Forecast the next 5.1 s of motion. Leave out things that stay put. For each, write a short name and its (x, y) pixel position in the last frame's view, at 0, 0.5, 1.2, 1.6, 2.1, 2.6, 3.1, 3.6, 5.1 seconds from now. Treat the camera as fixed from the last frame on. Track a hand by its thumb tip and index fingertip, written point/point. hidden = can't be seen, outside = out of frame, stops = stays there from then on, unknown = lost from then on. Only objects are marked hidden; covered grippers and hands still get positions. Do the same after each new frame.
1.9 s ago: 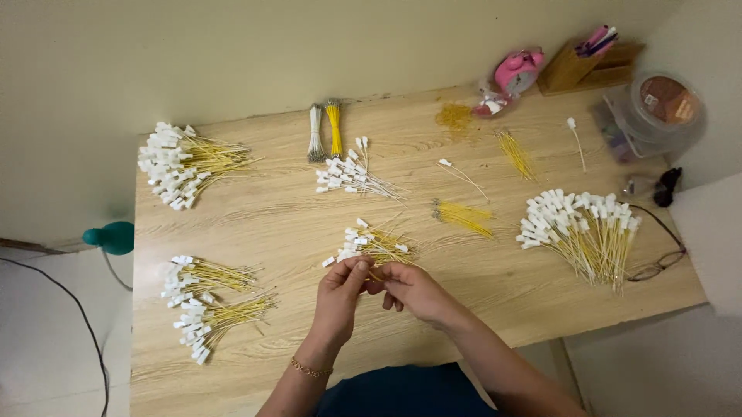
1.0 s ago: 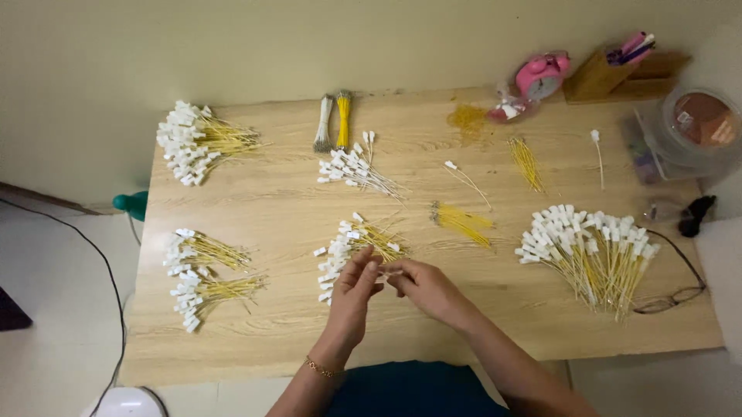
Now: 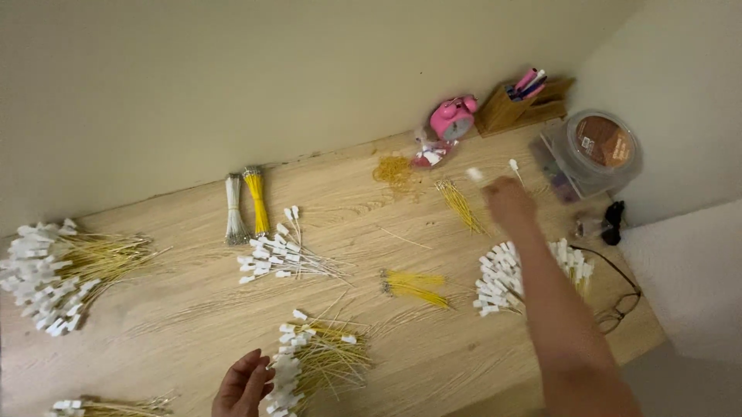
white wire with white connector: (482, 182) (503, 195) (537, 216) stops
white wire with white connector: hidden (238, 286) (223, 321) (244, 389) outside outside outside (292, 395) hidden
few thin yellow wires: hidden hidden (331, 310) (302, 377) outside outside (312, 412) (313, 390) (304, 386)
left hand: (260, 370)/(259, 357) (237, 302)/(228, 291) (231, 325)/(222, 315) (230, 396)/(232, 376) outside/(257, 406) outside/(268, 411) outside/(276, 401) (279, 400)/(285, 383) (253, 394)/(253, 376)
right hand: (488, 190)/(493, 192) (426, 220)/(426, 208) (314, 326)/(312, 320) (287, 393)/(287, 381) outside outside outside (305, 399)/(312, 396) (289, 402)/(285, 393)

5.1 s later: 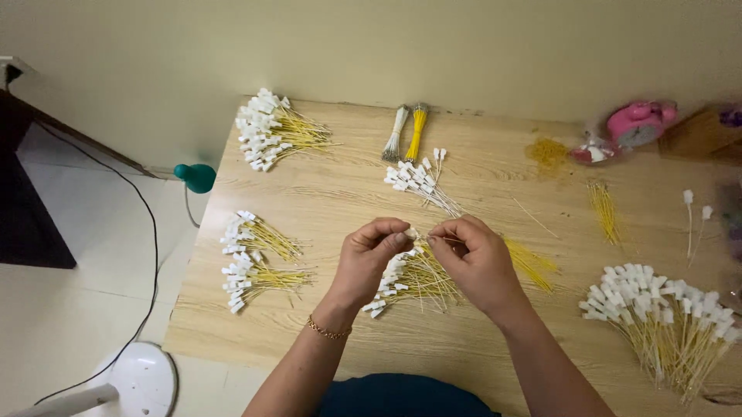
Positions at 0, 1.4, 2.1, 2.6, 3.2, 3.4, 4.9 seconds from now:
white wire with white connector: (409, 234) (416, 249) (414, 258) (415, 251) hidden hidden hidden
white wire with white connector: hidden hidden hidden hidden (394, 203) (393, 207) (421, 260)
few thin yellow wires: (446, 240) (447, 254) (434, 257) (428, 252) (434, 248) (435, 235) (452, 264)
left hand: (402, 238)/(405, 227) (410, 252)/(409, 234) (411, 262)/(410, 249) (410, 249)/(409, 242) (395, 210)/(392, 201) (394, 214)/(389, 204) (412, 260)/(416, 250)
right hand: (432, 246)/(431, 239) (437, 256)/(434, 256) (430, 263)/(430, 265) (425, 257)/(429, 261) (436, 255)/(432, 241) (438, 239)/(435, 238) (449, 269)/(446, 266)

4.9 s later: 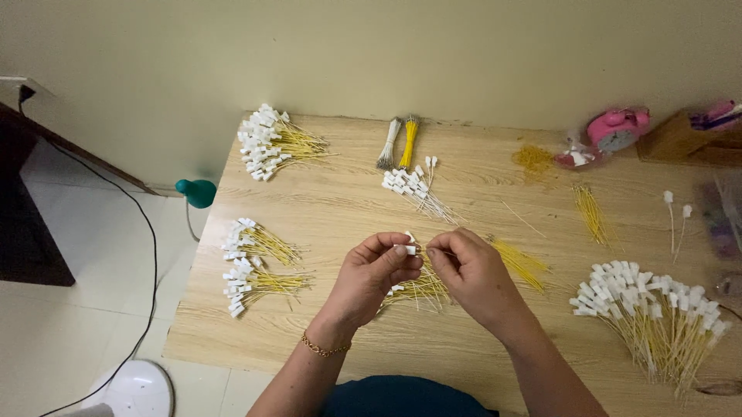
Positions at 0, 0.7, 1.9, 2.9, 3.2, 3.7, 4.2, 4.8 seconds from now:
white wire with white connector: hidden hidden hidden hidden hidden hidden (408, 168) (386, 211)
bunch of yellow wires: (519, 261) (519, 261) (519, 261) (519, 261) (519, 261) (499, 254) (522, 243) (498, 244)
left hand: (401, 249)/(405, 240) (402, 243)/(404, 240) (409, 248)/(411, 245) (428, 179)/(423, 173) (437, 166)/(431, 162) (430, 176)/(424, 171) (413, 170)/(408, 164) (386, 209)/(386, 202)
right hand: (434, 254)/(431, 253) (424, 251)/(429, 253) (443, 253)/(439, 258) (425, 276)/(428, 274) (501, 258)/(499, 250) (494, 260)/(504, 250) (518, 242)/(521, 245) (480, 231)/(480, 228)

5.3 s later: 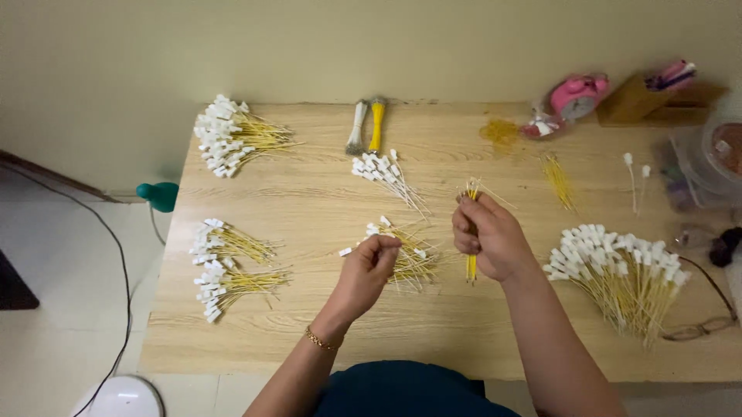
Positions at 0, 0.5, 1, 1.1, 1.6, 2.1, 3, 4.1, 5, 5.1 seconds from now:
white wire with white connector: (395, 243) (443, 306) (417, 300) (415, 302) (424, 285) (391, 254) (384, 255) (390, 256) (382, 257) (382, 256)
bunch of yellow wires: (472, 226) (451, 233) (475, 222) (481, 216) (440, 240) (472, 221) (425, 256) (419, 250) (397, 253) (398, 250)
left hand: (395, 253)/(401, 246) (437, 289)/(439, 285) (423, 289)/(425, 285) (424, 288)/(423, 287) (416, 265)/(416, 267) (379, 248)/(387, 234) (374, 251)/(381, 242) (383, 253)/(386, 245) (375, 254)/(376, 250) (375, 254)/(377, 249)
right hand: (464, 198)/(463, 202) (446, 206)/(437, 206) (489, 194)/(480, 188) (508, 182)/(493, 171) (424, 231)/(420, 231) (465, 205)/(458, 206) (411, 265)/(412, 260) (411, 260)/(410, 258) (396, 265)/(398, 258) (400, 263)/(400, 259)

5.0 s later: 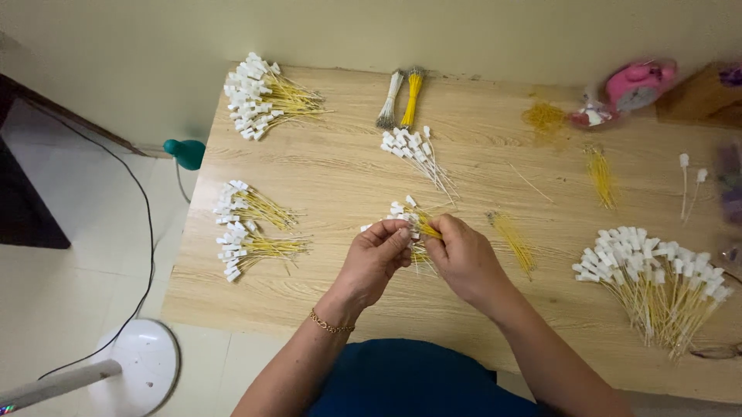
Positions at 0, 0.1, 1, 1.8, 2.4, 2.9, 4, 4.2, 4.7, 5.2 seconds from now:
white wire with white connector: hidden hidden (405, 234) (416, 237) (415, 236) (421, 239) hidden hidden hidden hidden
white wire with white connector: hidden hidden hidden hidden hidden hidden hidden hidden (428, 155) (422, 197)
bunch of yellow wires: (431, 231) (433, 228) (464, 221) (467, 236) (454, 236) (450, 235) (454, 219) (455, 217) (480, 183) (464, 206)
left hand: (407, 230)/(408, 226) (407, 229)/(409, 225) (400, 237)/(406, 225) (410, 231)/(413, 220) (413, 236)/(409, 221) (417, 238)/(411, 228) (429, 153)/(415, 150) (417, 145)/(415, 146) (428, 163)/(430, 147) (413, 194)/(417, 183)
right hand: (428, 243)/(430, 236) (432, 242)/(432, 238) (445, 238)/(443, 229) (445, 244)/(443, 240) (432, 245)/(441, 242) (437, 244)/(440, 242) (432, 242)/(428, 236) (449, 216)/(452, 204) (460, 189)/(463, 190) (444, 214)/(446, 215)

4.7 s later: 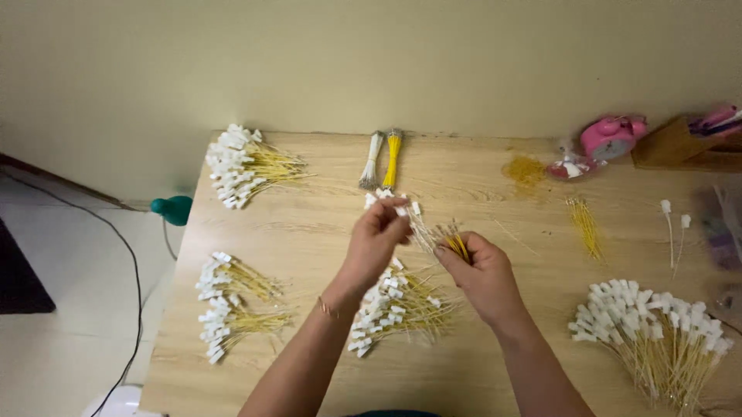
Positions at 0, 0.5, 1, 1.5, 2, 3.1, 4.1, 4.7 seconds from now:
white wire with white connector: (405, 212) (397, 269) (403, 281) (401, 287) (404, 289) hidden hidden hidden
white wire with white connector: hidden hidden hidden hidden hidden hidden (395, 266) (388, 284)
bunch of yellow wires: (458, 246) (441, 282) (437, 291) (432, 296) (427, 293) (436, 276) (440, 273) (452, 297)
left hand: (405, 221)/(406, 203) (388, 267)/(392, 254) (390, 279)/(392, 268) (387, 280)/(390, 266) (394, 284)/(392, 274) (406, 203)/(403, 202) (385, 267)/(389, 250) (381, 287)/(382, 266)
right hand: (438, 253)/(441, 253) (420, 291)/(423, 291) (420, 301)/(426, 301) (416, 306)/(420, 305) (416, 307)/(420, 302) (433, 281)/(430, 271) (420, 279)/(419, 276) (421, 298)/(420, 291)

